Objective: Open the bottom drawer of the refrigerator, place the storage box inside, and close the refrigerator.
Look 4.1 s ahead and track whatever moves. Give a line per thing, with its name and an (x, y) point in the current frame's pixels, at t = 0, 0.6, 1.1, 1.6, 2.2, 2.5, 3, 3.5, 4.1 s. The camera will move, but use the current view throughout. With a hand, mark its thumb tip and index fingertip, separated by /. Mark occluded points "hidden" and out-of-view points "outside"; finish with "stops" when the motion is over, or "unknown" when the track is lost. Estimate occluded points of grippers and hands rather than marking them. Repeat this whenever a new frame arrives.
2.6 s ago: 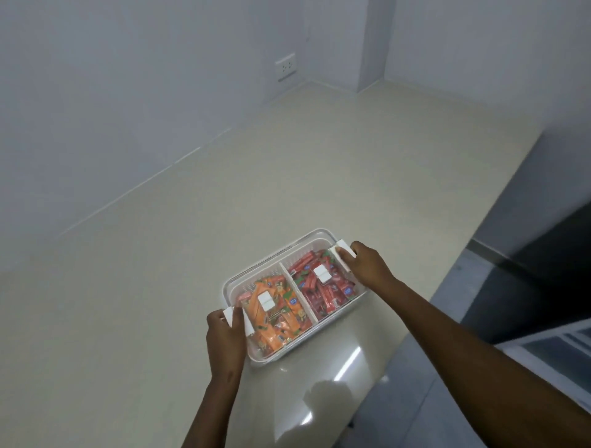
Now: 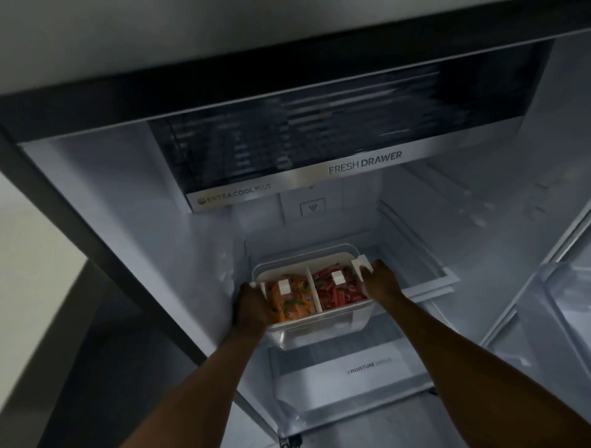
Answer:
clear storage box with orange and red packets: (312, 297) (309, 292) (301, 278) (292, 266) stops
lower refrigerator door: (559, 337) (559, 337) (559, 337) (559, 337) (559, 337) (559, 337) (559, 337) (559, 337) outside
left hand: (283, 302)/(273, 304) (299, 326)/(301, 299) (278, 301)/(292, 283) (289, 282)/(295, 269) (284, 312)/(298, 303) (261, 328)/(280, 302) unknown
right hand: (363, 268)/(371, 271) (343, 311)/(336, 279) (333, 286)/(323, 266) (323, 273)/(315, 248) (320, 306)/(321, 272) (308, 318)/(319, 269) unknown

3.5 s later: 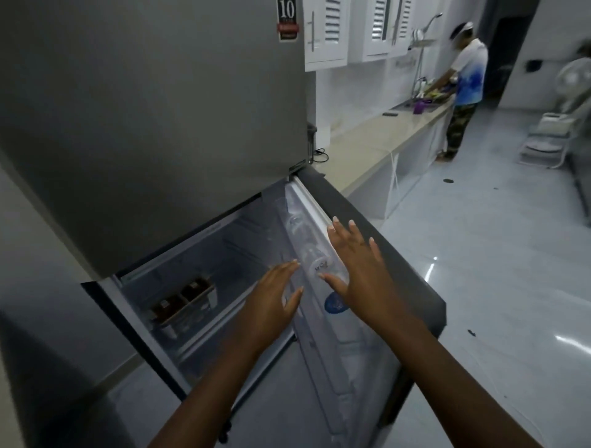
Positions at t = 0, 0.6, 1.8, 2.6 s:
lower refrigerator door: (356, 309) (345, 311) (251, 302) (246, 278)
left hand: (303, 288)/(298, 264) (386, 357)/(360, 289) (183, 362)/(168, 332) (156, 336)/(112, 323)
right hand: (318, 271)/(330, 225) (375, 295)/(367, 267) (203, 324)/(190, 307) (168, 306)/(157, 276)

